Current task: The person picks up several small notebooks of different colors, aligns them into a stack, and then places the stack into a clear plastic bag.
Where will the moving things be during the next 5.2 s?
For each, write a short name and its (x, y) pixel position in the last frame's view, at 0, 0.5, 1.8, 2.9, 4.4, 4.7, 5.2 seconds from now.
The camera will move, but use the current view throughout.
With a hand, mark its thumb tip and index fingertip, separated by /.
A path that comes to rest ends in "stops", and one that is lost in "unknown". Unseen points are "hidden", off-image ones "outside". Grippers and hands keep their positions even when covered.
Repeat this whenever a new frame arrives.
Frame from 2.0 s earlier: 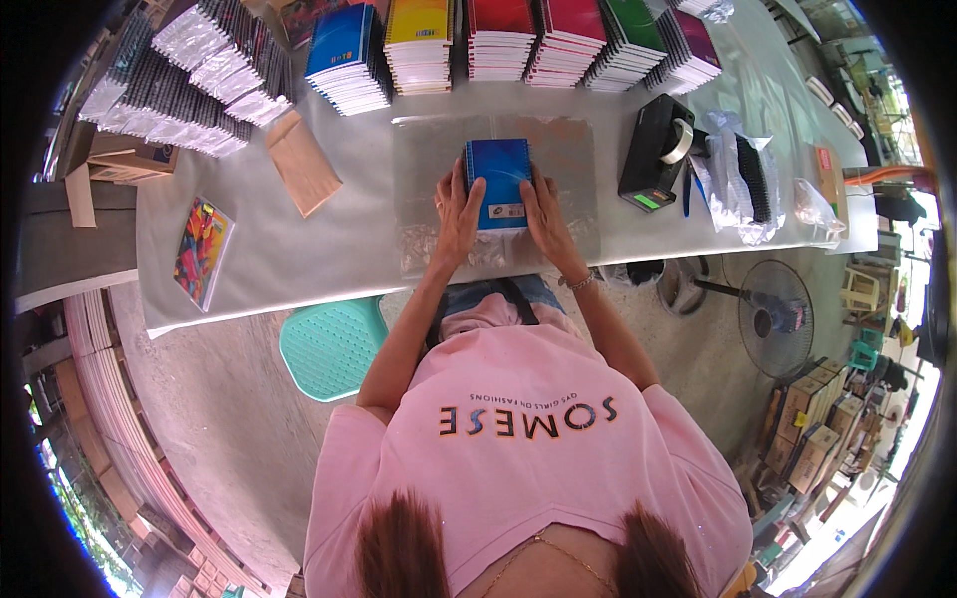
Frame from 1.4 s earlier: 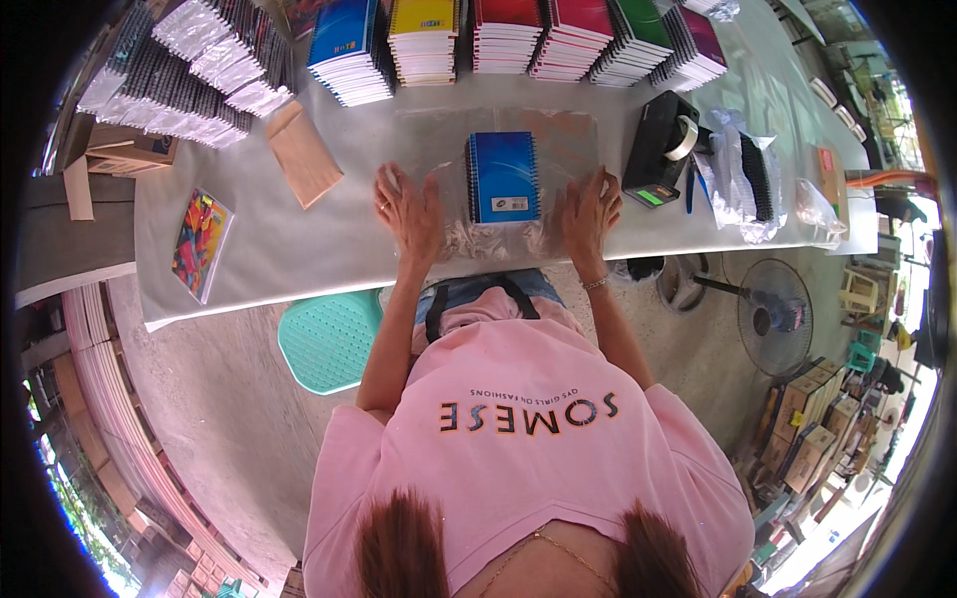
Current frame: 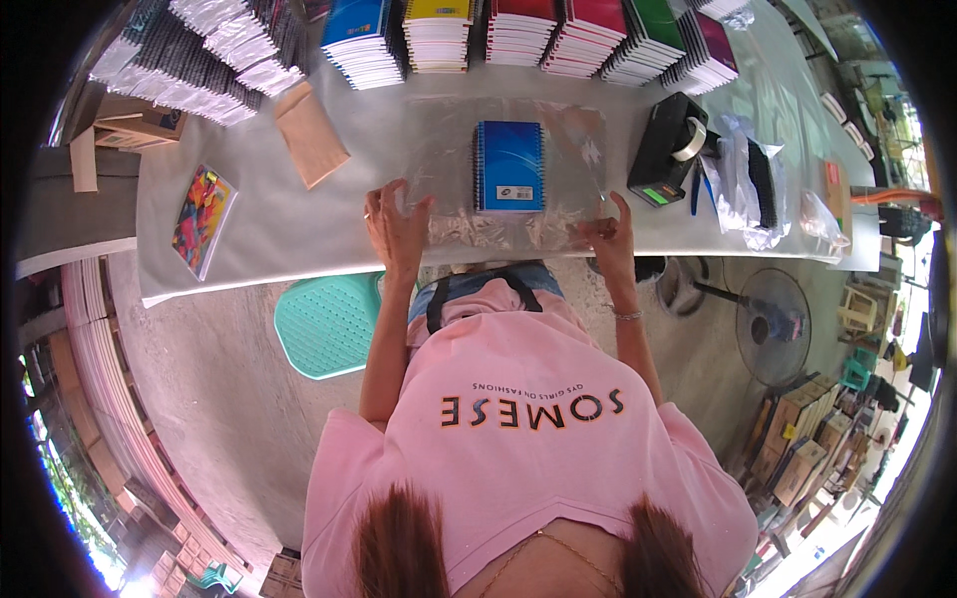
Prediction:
left hand: (420, 200)/(398, 180) (420, 205)/(407, 204) (417, 193)/(403, 189) (422, 191)/(419, 186) (487, 155)/(463, 128) (458, 143)/(457, 138) (465, 137)/(462, 135)
right hand: (581, 225)/(609, 195) (580, 231)/(595, 207) (532, 218)/(546, 205) (584, 233)/(609, 199) (580, 174)/(602, 150) (571, 169)/(568, 172) (564, 167)/(563, 170)

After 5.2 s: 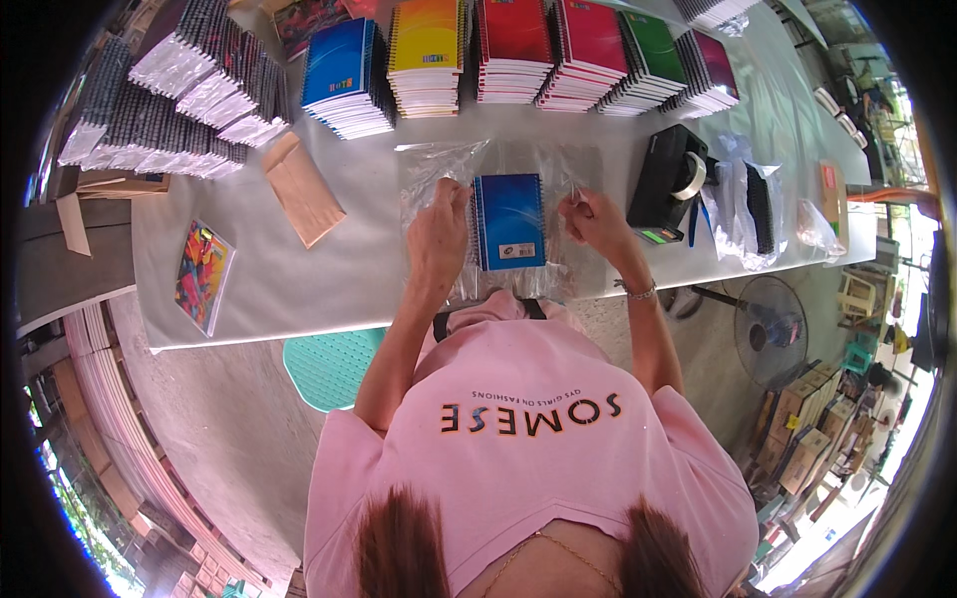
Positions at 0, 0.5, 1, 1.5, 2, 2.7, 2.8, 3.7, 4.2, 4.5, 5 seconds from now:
left hand: (462, 192)/(458, 186) (460, 189)/(452, 151) (448, 214)/(442, 191) (454, 201)/(448, 201) (456, 210)/(441, 210) (498, 203)/(490, 208) (499, 205)/(491, 210) (487, 245)/(493, 200) (511, 258)/(508, 194) stops
right hand: (562, 211)/(562, 213) (562, 212)/(566, 218) (564, 214)/(567, 215) (560, 208)/(560, 216) (565, 215)/(567, 222) (527, 215)/(530, 208) (525, 216)/(528, 210) (519, 221)/(524, 210) (522, 212)/(528, 214) (520, 217)/(525, 219) (525, 218)/(519, 213)

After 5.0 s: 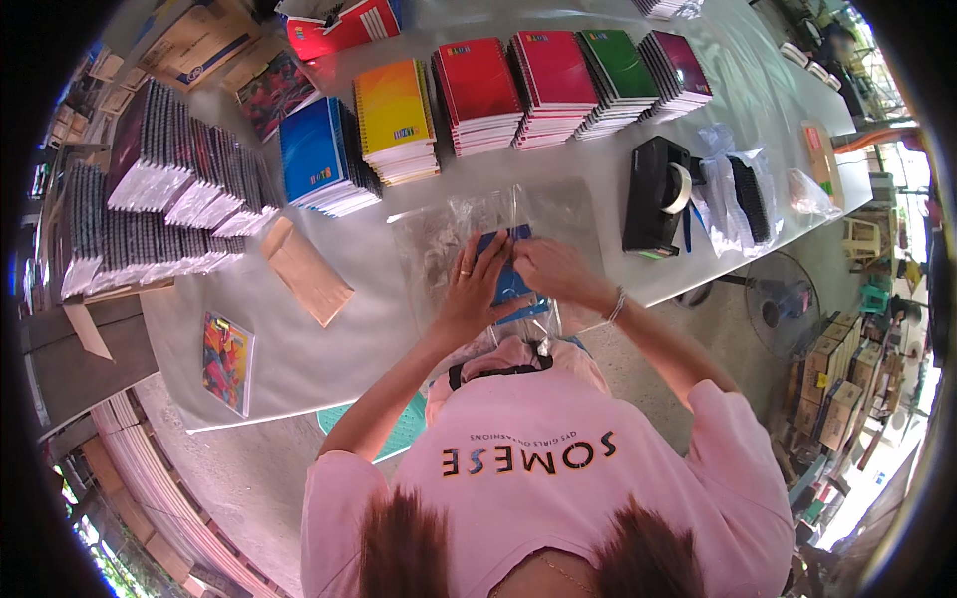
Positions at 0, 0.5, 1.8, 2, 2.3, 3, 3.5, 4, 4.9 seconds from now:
stack of small spiral notebooks with blue cover: (511, 272) (511, 271) (504, 267) (506, 266) (507, 265) (514, 260) (512, 269) (510, 284) (516, 302)
clear plastic wrapping sheet: (508, 268) (510, 269) (503, 267) (504, 267) (506, 266) (512, 261) (511, 267) (510, 282) (514, 295)
strip of clear tape: hidden hidden (663, 252) (651, 266) (564, 257) (503, 258) hidden hidden hidden
left hand: (523, 303)/(507, 244) (515, 301)/(497, 239) (495, 282)/(485, 249) unknown
right hand: (525, 265)/(518, 259) (519, 284)/(507, 245) (670, 253)/(659, 252) (653, 261)/(649, 265) (562, 259)/(564, 260) (504, 257)/(530, 247) (523, 254)/(532, 226) (528, 293)/(543, 227) (519, 252)/(501, 237)

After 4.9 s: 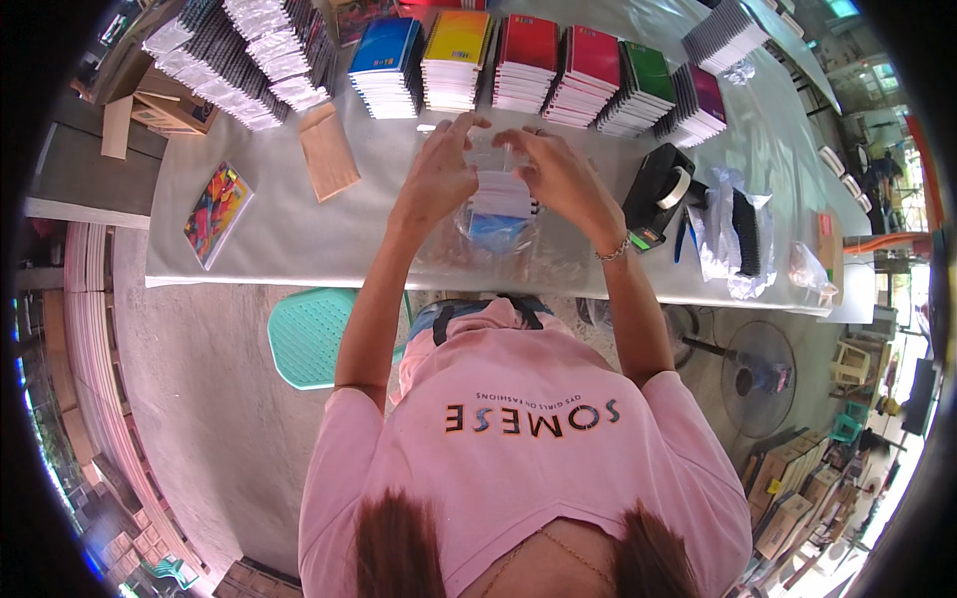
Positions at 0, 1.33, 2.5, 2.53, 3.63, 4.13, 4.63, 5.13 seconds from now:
left hand: (478, 161)/(485, 122) (490, 231)/(497, 205) (495, 191)/(498, 168) (495, 192)/(499, 171) (502, 214)/(511, 197) (493, 219)/(503, 213) (486, 226)/(503, 219) (483, 216)/(487, 220)
right hand: (518, 161)/(507, 143) (520, 238)/(525, 202) (520, 191)/(518, 180) (521, 192)/(518, 182) (514, 222)/(514, 189) (572, 214)/(585, 190) (664, 227)/(661, 232) (653, 241)/(649, 244)

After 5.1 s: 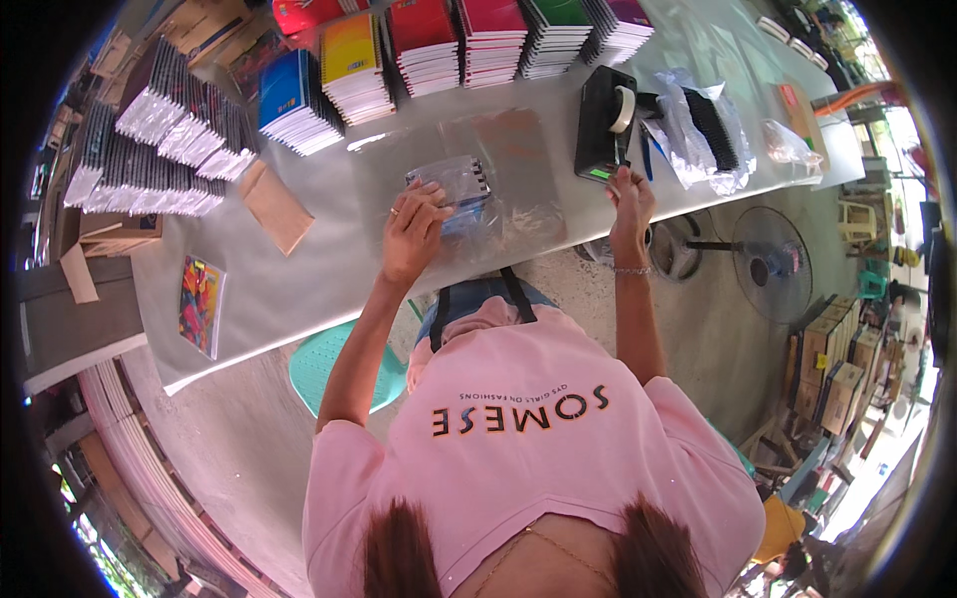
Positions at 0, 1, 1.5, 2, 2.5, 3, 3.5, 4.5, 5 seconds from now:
stack of small spiral notebooks with blue cover: (450, 193) (458, 192) (464, 193) (467, 159) (458, 195) (450, 189) (459, 181) (449, 185) (452, 190)
clear plastic wrapping sheet: (450, 196) (458, 193) (464, 194) (467, 159) (458, 195) (448, 185) (459, 181) (449, 185) (451, 188)
strip of clear tape: (621, 161) (465, 201) (473, 211) hidden hidden hidden hidden hidden hidden
left hand: (441, 209)/(446, 211) (455, 219)/(461, 196) (457, 229)/(461, 170) (455, 187)/(426, 118) (450, 223)/(435, 181) (441, 211)/(430, 185) (464, 218)/(410, 172) (436, 209)/(435, 192) (435, 189)/(428, 180)
right hand: (621, 167)/(619, 172) (469, 197)/(475, 210) (471, 208)/(482, 221) (462, 202)/(442, 184) (488, 206)/(475, 162) (473, 153)/(455, 125) (482, 212)/(472, 167) (467, 205)/(457, 180) (460, 182)/(456, 165)

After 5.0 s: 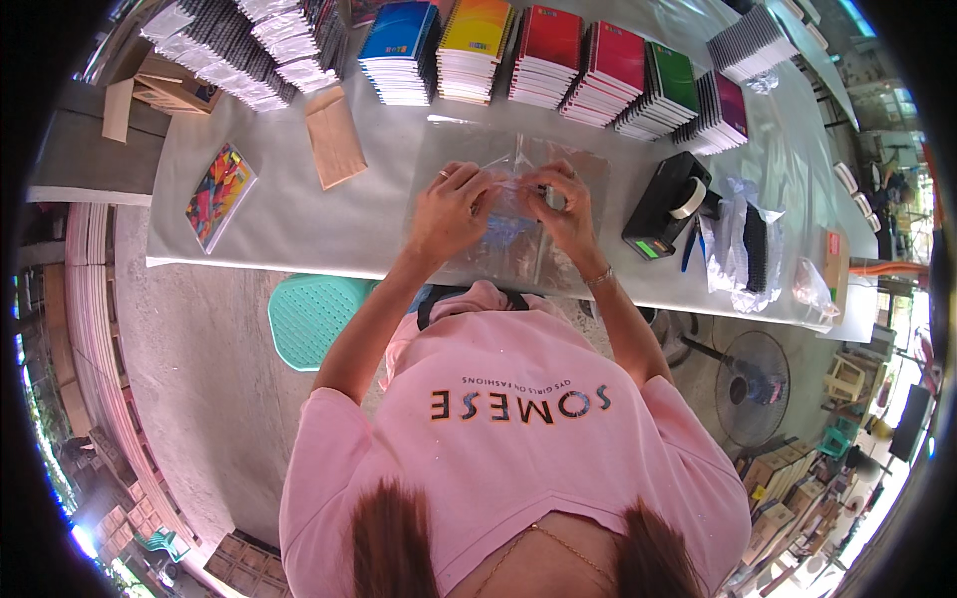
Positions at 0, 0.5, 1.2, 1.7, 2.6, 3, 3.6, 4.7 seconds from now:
strip of clear tape: hidden hidden hidden hidden (678, 239) (635, 269) (513, 206) (513, 222)
left hand: (495, 193)/(493, 182) (498, 182)/(505, 171) (496, 187)/(506, 179) (495, 212)/(509, 197) (502, 212)/(505, 205) (502, 211)/(503, 208) (498, 213)/(499, 212) (490, 227)/(523, 184)
right hand: (520, 198)/(523, 180) (524, 189)/(516, 176) (514, 223)/(515, 182) (513, 218)/(518, 196) (678, 243)/(670, 249) (633, 260)/(628, 265) (520, 206)/(515, 219) (517, 221)/(525, 239)

